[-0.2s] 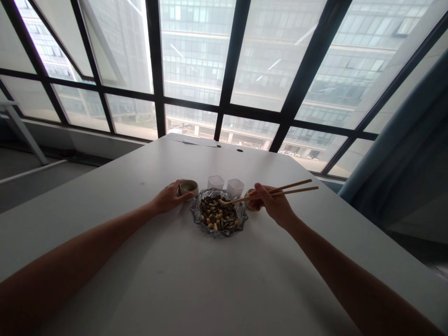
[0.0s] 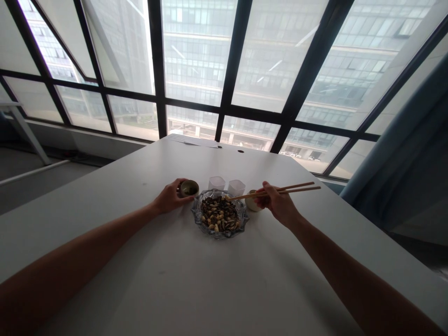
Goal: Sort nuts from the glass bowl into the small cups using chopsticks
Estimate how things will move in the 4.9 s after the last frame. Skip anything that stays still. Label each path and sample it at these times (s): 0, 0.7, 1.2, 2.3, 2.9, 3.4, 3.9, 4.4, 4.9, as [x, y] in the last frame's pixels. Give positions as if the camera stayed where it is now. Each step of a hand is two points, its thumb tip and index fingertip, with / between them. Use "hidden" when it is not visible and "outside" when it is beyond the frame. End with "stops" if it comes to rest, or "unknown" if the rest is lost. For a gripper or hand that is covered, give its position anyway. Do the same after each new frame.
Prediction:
pair of wooden chopsticks: [273, 192] [273, 193] [284, 188] [288, 190] [283, 196] [275, 199] [268, 204] [272, 205] [262, 206]
left hand: [194, 198]/[190, 182] [193, 195]/[186, 180] [194, 190]/[185, 180] [244, 192]/[249, 171] [234, 185]/[232, 173] [190, 179]/[186, 172] [195, 185]/[188, 176] stops
right hand: [262, 180]/[257, 192] [261, 183]/[255, 193] [272, 176]/[263, 187] [274, 181]/[268, 190] [267, 187]/[262, 207] [255, 189]/[251, 202] [245, 197]/[243, 207] [247, 198]/[247, 210] [242, 197]/[240, 207]

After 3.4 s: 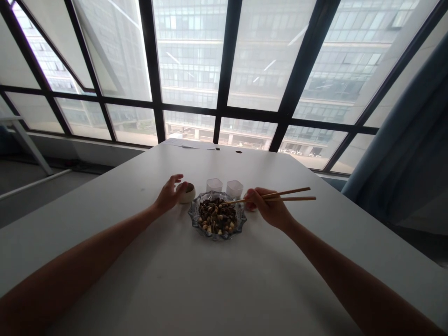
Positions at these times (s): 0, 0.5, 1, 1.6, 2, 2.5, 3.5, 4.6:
pair of wooden chopsticks: [270, 199] [263, 204] [267, 205] [258, 206] [260, 199] [224, 185] [261, 189] [306, 183]
left hand: [187, 183]/[184, 176] [192, 188]/[186, 180] [192, 189]/[186, 180] [192, 189]/[186, 181] [196, 196]/[187, 183] [195, 197]/[188, 181] [194, 194]/[187, 183] [238, 192]/[246, 173]
right hand: [250, 190]/[247, 203] [240, 198]/[239, 208] [242, 198]/[243, 211] [237, 198]/[237, 208] [249, 188]/[245, 197] [203, 181]/[206, 191] [246, 178]/[246, 192] [291, 166]/[281, 181]

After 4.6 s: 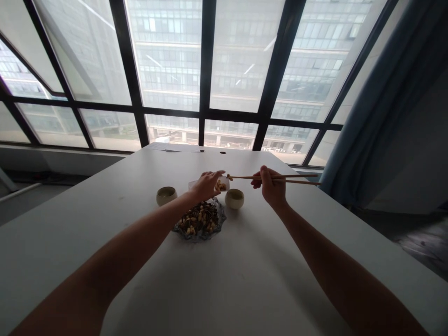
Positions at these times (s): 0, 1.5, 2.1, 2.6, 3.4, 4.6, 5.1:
pair of wooden chopsticks: [274, 178] [229, 196] [235, 197] [231, 203] [272, 172] [271, 174] [261, 176]
translucent plastic cup: [222, 184] [214, 188] stops
left hand: [219, 192]/[226, 174] [171, 194]/[166, 185] [173, 196]/[168, 186] [173, 196]/[168, 187] [204, 196]/[202, 179] [236, 210]/[237, 191] [209, 184]/[207, 174]
right hand: [260, 164]/[255, 178] [211, 192]/[216, 204] [214, 192]/[220, 206] [209, 198]/[216, 211] [250, 167]/[251, 180] [251, 174]/[257, 186] [242, 168]/[243, 185]

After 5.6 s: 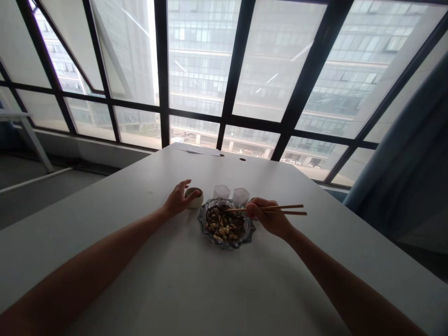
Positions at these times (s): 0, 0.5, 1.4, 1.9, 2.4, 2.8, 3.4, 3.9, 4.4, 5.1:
pair of wooden chopsticks: [266, 210] [285, 197] [278, 200] [273, 201] [275, 199] [276, 197] [254, 188] [261, 207] [250, 209] [255, 206]
left hand: [198, 192]/[192, 182] [200, 194]/[194, 185] [199, 194]/[195, 188] [200, 196]/[195, 188] [200, 206]/[197, 188] [200, 206]/[197, 188] [200, 208]/[197, 189] [200, 206]/[197, 189] stops
right hand: [248, 205]/[250, 216] [269, 185]/[266, 198] [258, 193]/[259, 207] [255, 192]/[255, 206] [262, 187]/[260, 201] [265, 183]/[260, 197] [235, 178]/[235, 195] [241, 199]/[244, 214] [230, 204]/[233, 217] [236, 198]/[238, 214]

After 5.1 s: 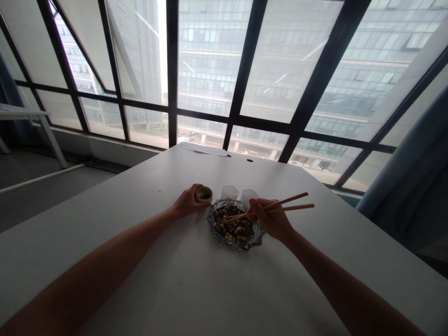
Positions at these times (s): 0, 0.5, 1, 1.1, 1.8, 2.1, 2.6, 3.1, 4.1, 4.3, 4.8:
pair of wooden chopsticks: [268, 209] [265, 211] [278, 194] [284, 194] [304, 192] [290, 194] [283, 195] [286, 200] [276, 200] [278, 197] [243, 193]
translucent plastic cup: [230, 193] [230, 193] [230, 193] [230, 193] [238, 189] [238, 189] [231, 192] stops
left hand: [210, 204]/[204, 189] [210, 204]/[205, 188] [218, 193]/[212, 179] [225, 195]/[221, 180] [234, 198]/[243, 181] [236, 199]/[241, 180] [235, 196]/[230, 182] [209, 188]/[203, 181] [210, 204]/[203, 186] stops
right hand: [249, 200]/[249, 216] [249, 201]/[248, 216] [274, 178]/[268, 194] [277, 178]/[271, 194] [297, 174]/[281, 190] [278, 182]/[270, 193] [270, 185]/[265, 200] [266, 192]/[266, 209] [259, 191]/[258, 205] [265, 186]/[262, 200] [225, 189]/[228, 199]

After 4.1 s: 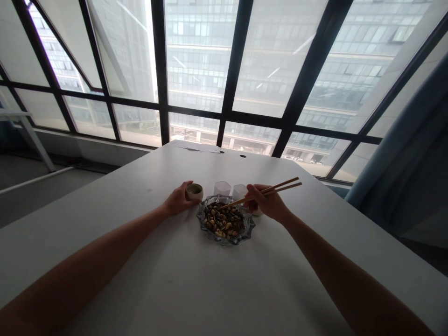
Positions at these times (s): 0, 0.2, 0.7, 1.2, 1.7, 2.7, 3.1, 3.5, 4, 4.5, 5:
pair of wooden chopsticks: [263, 193] [265, 191] [231, 187] [255, 201] [266, 193] [277, 188] [292, 178] [301, 176] [299, 179] [293, 180] [257, 202]
translucent plastic cup: [239, 191] [239, 191] [239, 191] [239, 191] [239, 191] [239, 191] [239, 191] [241, 192] [248, 186] [240, 192] [240, 192]
left hand: [201, 201]/[194, 183] [198, 202]/[196, 182] [199, 203]/[196, 184] [199, 203]/[197, 184] [199, 202]/[196, 184] [200, 193]/[192, 179] [230, 192]/[225, 177] [246, 197]/[241, 180] [244, 194]/[251, 174] [240, 193]/[237, 177] [195, 183]/[191, 178]
right hand: [246, 185]/[247, 199] [252, 180]/[251, 195] [211, 185]/[217, 195] [238, 192]/[244, 213] [247, 185]/[247, 201] [260, 177]/[260, 192] [274, 163]/[273, 184] [284, 162]/[282, 181] [281, 168]/[277, 182] [268, 176]/[266, 194] [241, 195]/[241, 209]

